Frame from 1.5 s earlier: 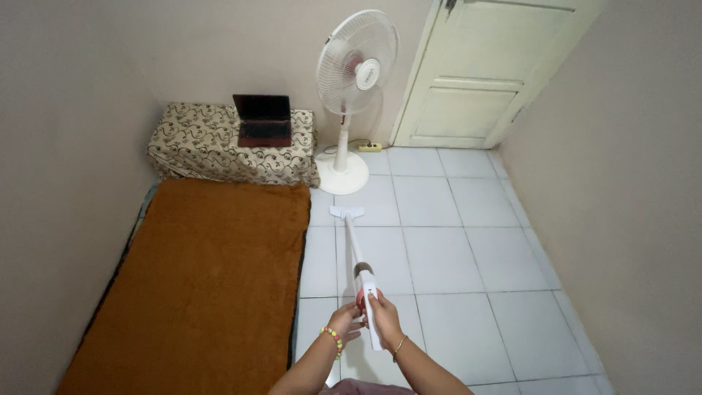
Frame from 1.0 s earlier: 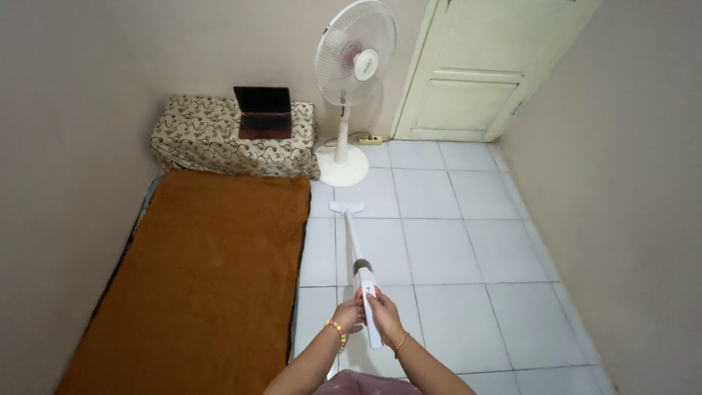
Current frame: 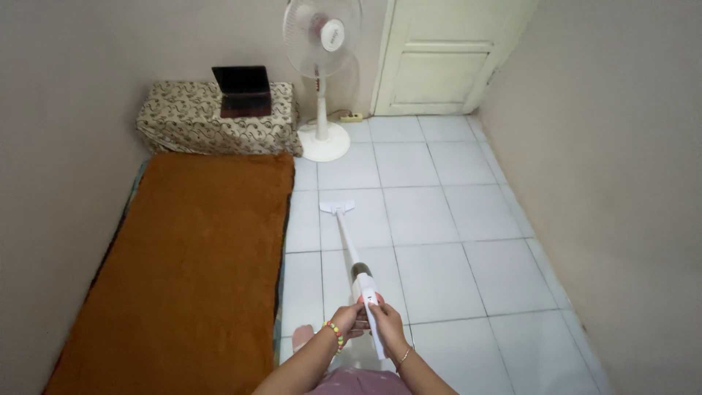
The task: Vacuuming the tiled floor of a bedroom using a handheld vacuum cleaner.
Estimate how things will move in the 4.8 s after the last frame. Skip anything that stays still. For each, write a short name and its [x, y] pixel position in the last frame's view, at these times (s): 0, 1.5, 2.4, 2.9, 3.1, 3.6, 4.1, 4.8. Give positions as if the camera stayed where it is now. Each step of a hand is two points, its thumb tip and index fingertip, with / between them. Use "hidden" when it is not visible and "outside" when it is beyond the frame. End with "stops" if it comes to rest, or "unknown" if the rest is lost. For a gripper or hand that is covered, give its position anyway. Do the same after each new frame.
white and red stick vacuum cleaner: [362, 279] [352, 184] [354, 86] [348, 68] [350, 73] [356, 85] [351, 88] [365, 89]
white pedestal fan: [322, 53] [322, 53] [322, 53] [318, 46] [316, 46] [311, 41] [325, 9] [325, 9]
left hand: [365, 301]/[373, 310] [338, 204]/[346, 209] [328, 97]/[330, 102] [298, 55]/[287, 71] [286, 53]/[275, 70] [266, 48]/[273, 56] [266, 78]/[272, 87] [324, 115]/[325, 123]
right hand: [372, 303]/[368, 305] [354, 195]/[359, 200] [360, 68]/[357, 78] [364, 51]/[358, 58] [368, 57]/[362, 65] [373, 68]/[372, 79] [371, 70]/[366, 81] [376, 82]/[369, 88]

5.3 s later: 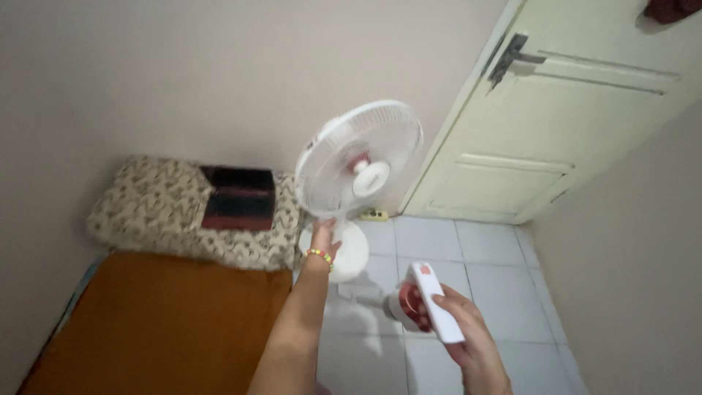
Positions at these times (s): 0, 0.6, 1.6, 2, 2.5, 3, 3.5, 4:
white and red stick vacuum cleaner: [407, 304] [369, 255] [362, 215] [357, 217] [357, 220] [356, 221] [364, 227] [347, 220]
white pedestal fan: [355, 181] [314, 175] [318, 167] [318, 154] [322, 156] [317, 158] [328, 146] [337, 136]
left hand: [332, 218]/[320, 214] [277, 207]/[278, 214] [279, 212]/[301, 220] [278, 197]/[298, 201] [283, 200]/[300, 215] [280, 198]/[292, 215] [280, 169]/[298, 172] [307, 186]/[291, 183]
right hand: [437, 294]/[426, 283] [411, 235]/[404, 219] [391, 187]/[377, 182] [385, 195]/[373, 188] [382, 194]/[371, 187] [381, 197]/[370, 189] [390, 207]/[381, 197] [365, 201]/[361, 190]

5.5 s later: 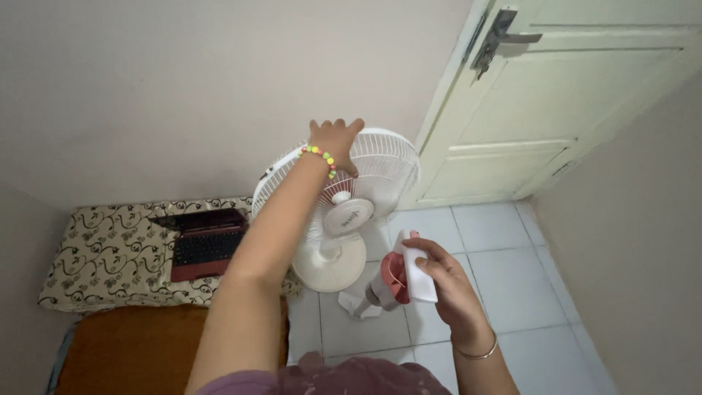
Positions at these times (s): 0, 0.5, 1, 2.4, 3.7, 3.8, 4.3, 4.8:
white and red stick vacuum cleaner: [389, 284] [390, 284] [384, 277] [293, 291] [322, 319] [320, 324] [323, 279] [323, 268]
white pedestal fan: [340, 206] [317, 214] [303, 200] [290, 206] [349, 230] [346, 219] [323, 181] [313, 172]
left hand: [354, 179]/[359, 126] [308, 192]/[325, 140] [270, 154]/[295, 114] [288, 302]/[283, 276] [317, 337]/[299, 298] [313, 344]/[298, 315] [315, 284]/[306, 260] [320, 270]/[312, 237]
right hand: [420, 261]/[406, 247] [418, 263]/[404, 248] [413, 251]/[399, 236] [342, 214]/[340, 204] [380, 190]/[372, 190] [386, 177]/[376, 178] [355, 204]/[366, 151] [350, 226]/[355, 206]

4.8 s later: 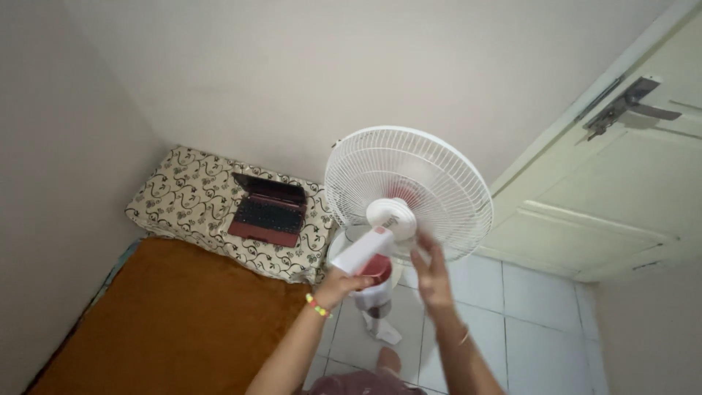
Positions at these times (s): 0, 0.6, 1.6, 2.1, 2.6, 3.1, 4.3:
white and red stick vacuum cleaner: [373, 280] [399, 282] outside outside outside outside outside
left hand: [370, 281]/[371, 246] [408, 292]/[399, 250] outside/[383, 391] outside outside outside outside
right hand: [411, 250]/[421, 231] [419, 292]/[420, 278] outside outside outside outside outside

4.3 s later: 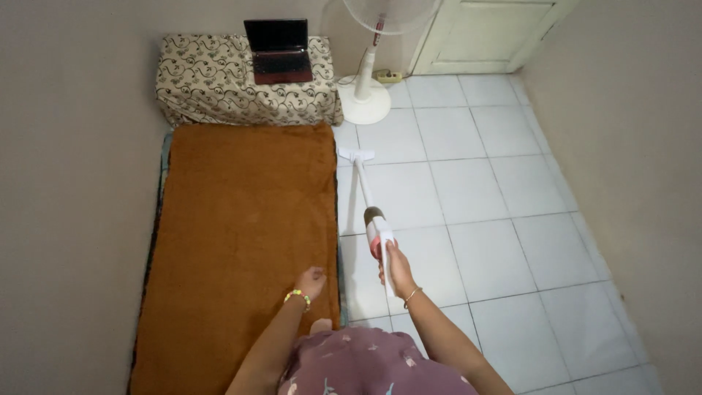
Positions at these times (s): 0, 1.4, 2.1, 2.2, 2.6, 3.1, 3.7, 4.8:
white and red stick vacuum cleaner: [376, 225] [406, 346] [377, 266] [372, 251] [357, 217] [355, 215] [393, 308] [428, 355]
left hand: [330, 270]/[326, 262] [368, 340]/[361, 323] [324, 302]/[319, 293] [316, 298]/[314, 291] [298, 296]/[292, 290] [292, 292]/[289, 287] [323, 336]/[317, 327] [400, 356]/[396, 340]
right hand: [390, 240]/[381, 244] [424, 382]/[412, 385] [391, 286]/[381, 296] [386, 267]/[376, 280] [368, 229]/[359, 240] [365, 230]/[357, 242] [407, 337]/[396, 340] [446, 388]/[431, 390]

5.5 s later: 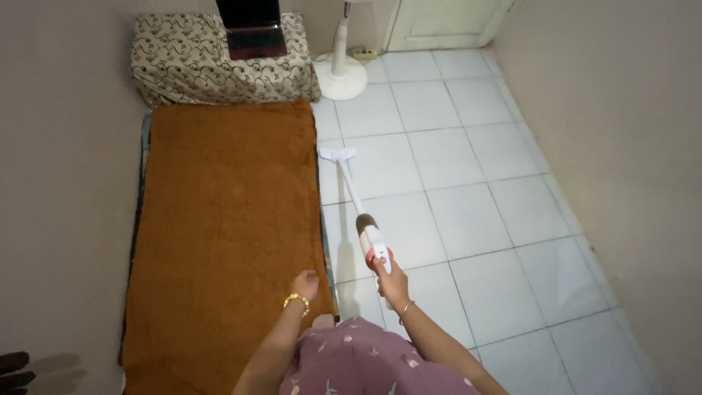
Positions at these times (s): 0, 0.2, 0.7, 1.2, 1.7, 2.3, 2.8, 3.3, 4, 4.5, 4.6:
white and red stick vacuum cleaner: [370, 233] [383, 236] [434, 280] [450, 298] [430, 258] [400, 206] [409, 216] [448, 267] [461, 274] [447, 225] [440, 216]
left hand: [321, 270]/[318, 263] [329, 275]/[327, 268] [388, 300]/[383, 293] [404, 311]/[400, 302] [378, 289]/[376, 279] [344, 265]/[340, 255] [352, 265]/[348, 257] [387, 287]/[381, 278] [396, 308]/[388, 297] [376, 282]/[368, 273] [371, 276]/[364, 269]
right hand: [375, 257]/[377, 266] [392, 260]/[395, 266] [449, 312]/[448, 315] [465, 334]/[464, 333] [440, 284]/[440, 282] [412, 225]/[403, 237] [422, 241]/[416, 241] [467, 298]/[457, 301] [480, 299]/[469, 305] [465, 239]/[454, 252] [458, 227]/[447, 241]

